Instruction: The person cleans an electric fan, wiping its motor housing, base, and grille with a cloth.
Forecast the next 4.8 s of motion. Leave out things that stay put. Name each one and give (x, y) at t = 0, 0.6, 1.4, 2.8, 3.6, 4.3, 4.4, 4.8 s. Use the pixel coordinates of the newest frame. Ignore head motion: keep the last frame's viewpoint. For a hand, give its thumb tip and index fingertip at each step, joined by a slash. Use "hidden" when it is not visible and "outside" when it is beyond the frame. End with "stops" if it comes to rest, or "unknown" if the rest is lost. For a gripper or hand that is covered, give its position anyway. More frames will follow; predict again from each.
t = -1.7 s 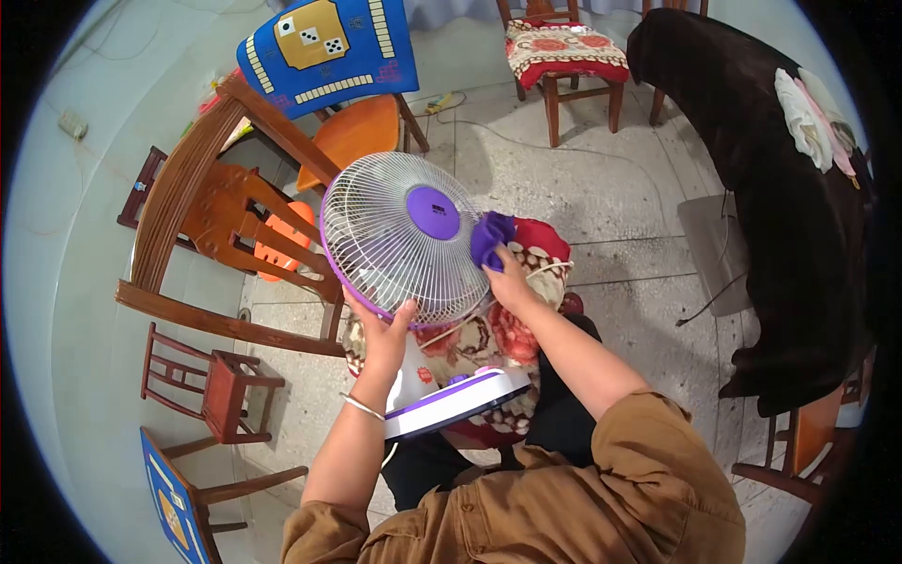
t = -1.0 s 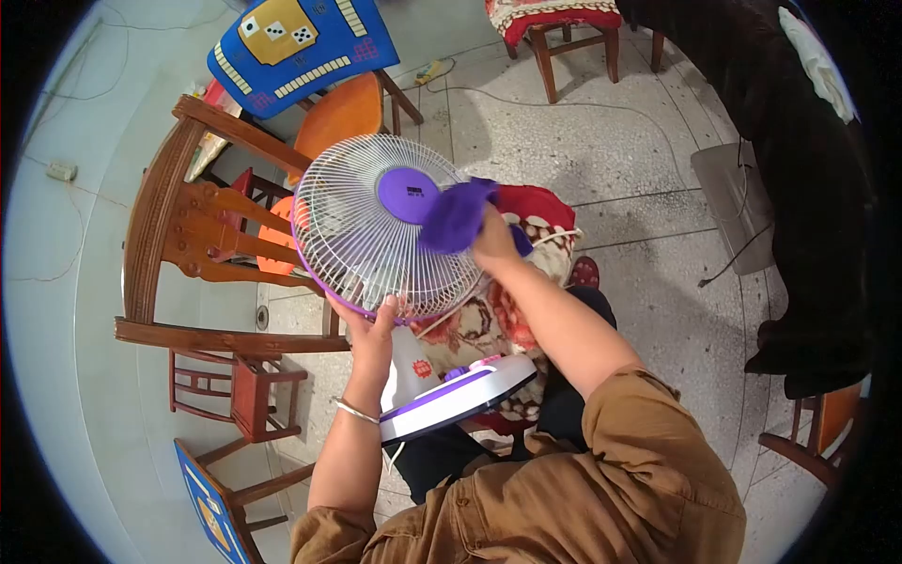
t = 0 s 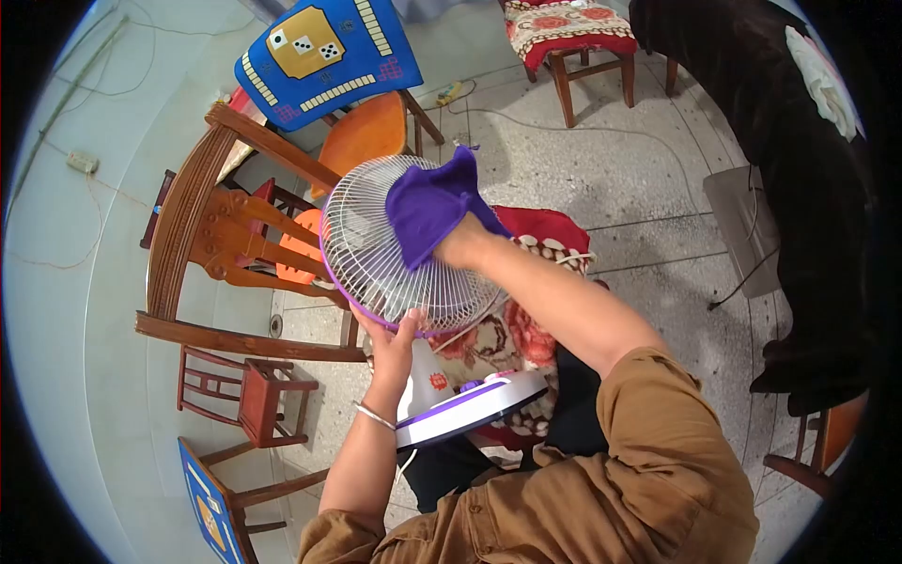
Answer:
white and purple electric fan: (416, 285) (414, 282) (416, 282) (419, 279) (413, 283) (414, 283) (415, 283) (396, 279)
purple cloth: (434, 206) (473, 248) (494, 199) (499, 223) (477, 258) (476, 260) (482, 261) (466, 246)
right hand: (416, 229)/(403, 212) (458, 256)/(451, 242) (473, 214)/(460, 205) (525, 220)/(490, 168) (477, 310)/(447, 259) (484, 296)/(458, 270) (495, 270)/(473, 259) (434, 287)/(424, 259)

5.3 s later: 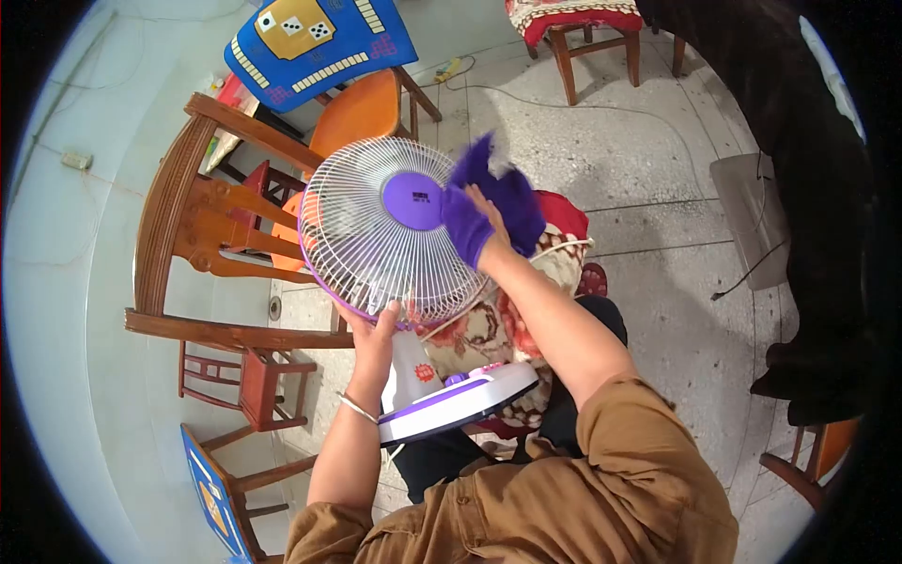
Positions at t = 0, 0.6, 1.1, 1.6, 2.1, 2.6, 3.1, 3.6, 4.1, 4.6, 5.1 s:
white and purple electric fan: (400, 268) (400, 267) (401, 270) (400, 271) (382, 275) (361, 264) (393, 265) (372, 271) (398, 270) (391, 267) (396, 273)
purple cloth: (493, 206) (458, 181) (489, 203) (484, 222) (429, 238) (426, 247) (397, 170) (429, 240) (474, 219) (453, 244) (476, 218)
right hand: (441, 218)/(450, 192) (432, 179)/(441, 165) (471, 194)/(471, 188) (448, 252)/(447, 226) (432, 259)/(429, 218) (392, 324)/(376, 293) (382, 160)/(398, 145) (411, 304)/(405, 294) (446, 234)/(457, 220) (417, 311)/(419, 270) (447, 245)/(454, 222)

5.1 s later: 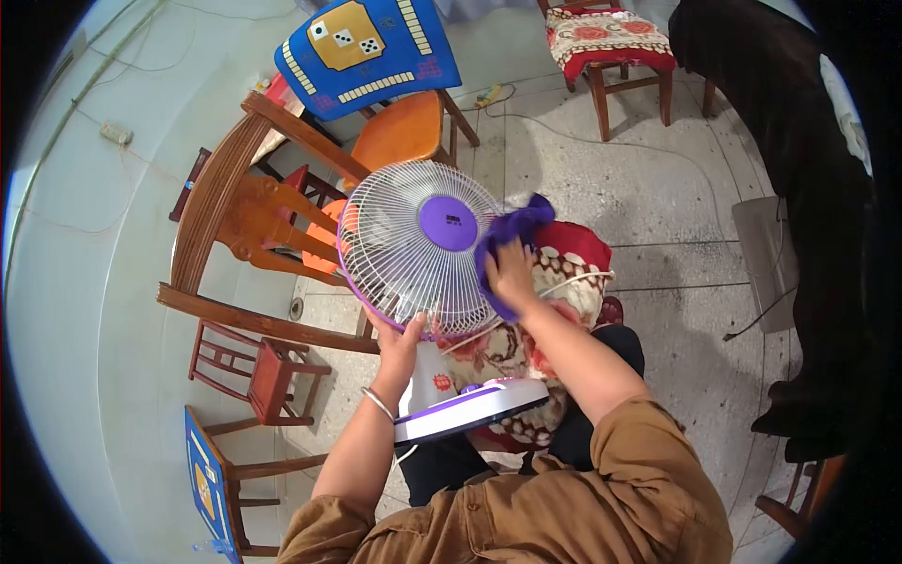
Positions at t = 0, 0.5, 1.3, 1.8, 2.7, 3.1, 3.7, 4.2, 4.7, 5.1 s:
white and purple electric fan: (428, 285) (430, 282) (434, 289) (445, 293) (457, 226) (448, 260) (429, 284) (431, 291) (432, 280) (425, 284)
purple cloth: (507, 243) (491, 267) (538, 274) (538, 304) (521, 274) (507, 252) (543, 382) (475, 430) (412, 373) (417, 375)
left hand: (419, 318)/(369, 298) (423, 315)/(373, 292) (410, 342)/(426, 347) (421, 355)/(439, 350) (418, 345)/(375, 312) (429, 363)/(388, 334) (416, 382)/(374, 345) (415, 382)/(376, 356) (412, 375)/(384, 349) (421, 382)/(382, 354)
right hand: (478, 265)/(486, 244) (446, 328)/(453, 283) (522, 262)/(521, 263) (507, 320)/(508, 286) (482, 272)/(482, 219) (476, 277)/(472, 240) (503, 344)/(494, 327) (464, 414)/(457, 399) (396, 401)/(395, 370) (403, 401)/(395, 379)

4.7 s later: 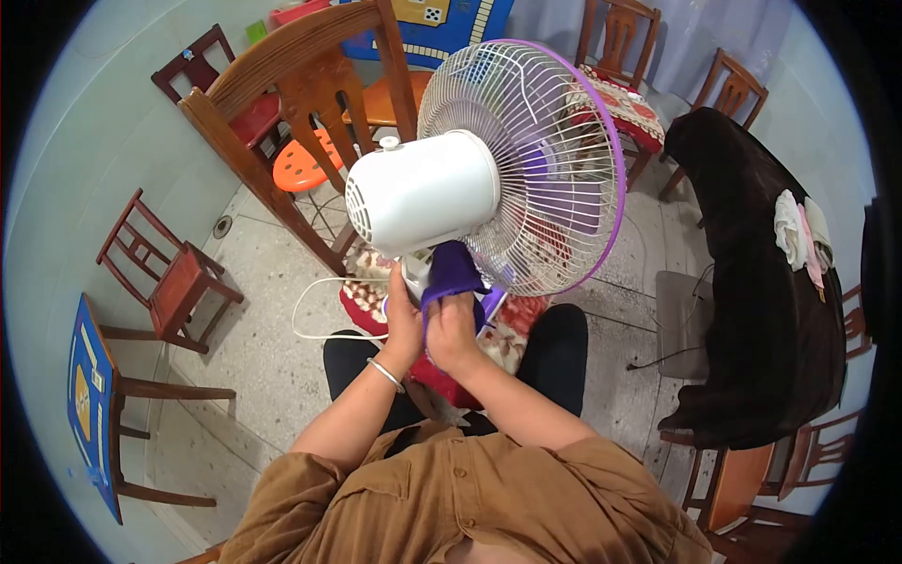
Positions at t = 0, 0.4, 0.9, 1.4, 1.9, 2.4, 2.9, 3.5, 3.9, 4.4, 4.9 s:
white and purple electric fan: (476, 209) (475, 208) (483, 206) (479, 207) (486, 198) (477, 203) (469, 204) (468, 205) (457, 208) (460, 206) (447, 211)
purple cloth: (452, 275) (453, 279) (480, 327) (341, 395) (379, 332) (381, 318) (379, 326) (383, 327) (383, 330) (393, 335) (402, 314)
left hand: (426, 287)/(404, 256) (441, 292)/(407, 258) (411, 325)/(389, 295) (382, 377)/(375, 347) (408, 305)/(397, 281) (406, 286)/(401, 266) (403, 292)/(401, 270) (395, 294)/(399, 276) (386, 294)/(398, 278) (407, 313)/(406, 297) (425, 290)/(415, 268)
right hand: (425, 300)/(432, 270) (429, 303)/(427, 280) (485, 333)/(472, 325) (457, 330)/(464, 294) (431, 318)/(460, 266) (412, 305)/(435, 260) (412, 309)/(441, 258) (419, 312)/(447, 259) (415, 309)/(443, 260) (426, 318)/(450, 262) (420, 313)/(440, 266)

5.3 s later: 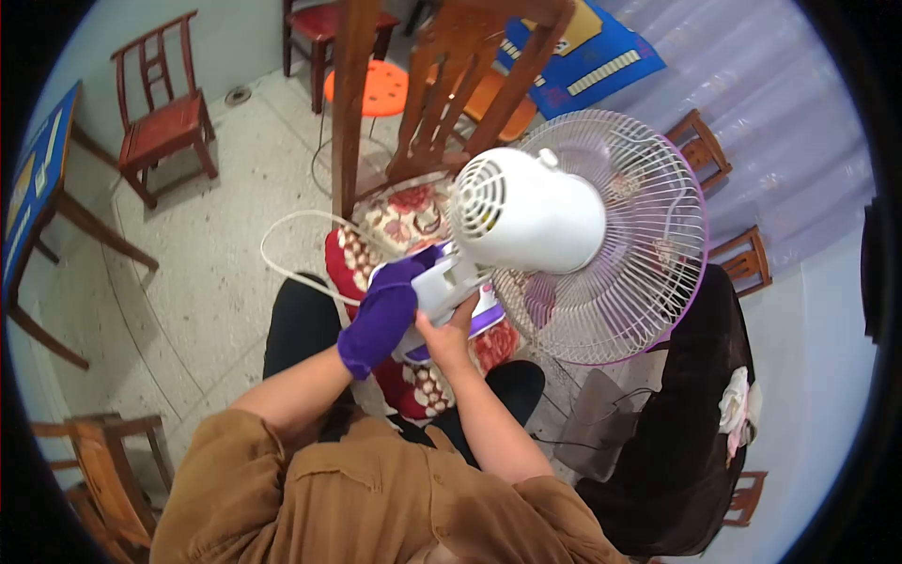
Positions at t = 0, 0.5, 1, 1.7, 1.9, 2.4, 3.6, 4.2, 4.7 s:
white and purple electric fan: (547, 243) (574, 251) (587, 247) (568, 231) (599, 223) (579, 228) (580, 253) stops
purple cloth: (383, 310) (449, 231) (518, 192) (529, 347) (554, 322) (622, 268) (507, 339) (515, 344) (514, 339)
left hand: (430, 301)/(431, 272) (483, 221)/(481, 179) (537, 214)/(559, 181) (528, 381)/(558, 335) (566, 358)/(589, 287) (606, 326)/(610, 265) (543, 349)/(545, 343) (552, 338)/(548, 328) (551, 336)/(552, 322)
right hand: (415, 311)/(470, 277) (409, 310)/(462, 274) (418, 308)/(464, 273) (420, 325)/(463, 299) (549, 347)/(544, 330) (606, 335)/(648, 313) (614, 338)/(646, 308) stops

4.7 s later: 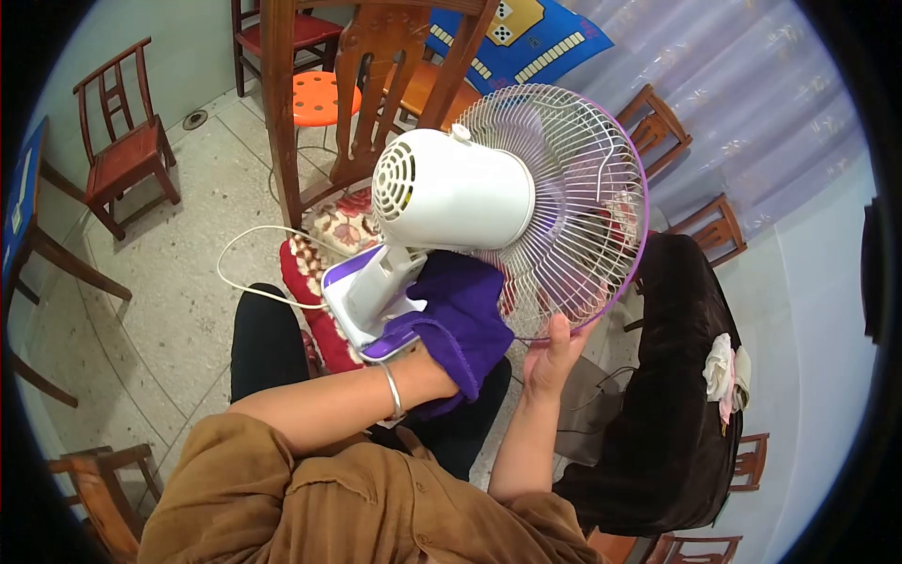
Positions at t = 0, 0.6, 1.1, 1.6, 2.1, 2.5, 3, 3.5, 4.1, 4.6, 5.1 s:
purple cloth: (458, 324) (472, 308) (477, 318) (485, 377) (458, 322) (452, 303) (513, 315) (503, 301) (449, 394) (375, 400) (393, 394)
left hand: (496, 318)/(495, 304) (511, 315)/(512, 296) (521, 321)/(520, 291) (523, 393)/(522, 376) (507, 322)/(503, 312) (503, 320)/(497, 302) (565, 323)/(553, 307) (551, 303)/(544, 290) (493, 425)/(481, 403) (413, 415)/(435, 396) (390, 388)/(411, 368)
right hand: (558, 315)/(596, 277) (557, 313)/(598, 277) (554, 316)/(595, 281) (552, 315)/(595, 280) (552, 315)/(593, 280) (554, 317)/(591, 281) (589, 323)/(598, 284) (575, 324)/(593, 287) (485, 391)/(483, 379) (425, 386)/(400, 374) (415, 378)/(394, 368)

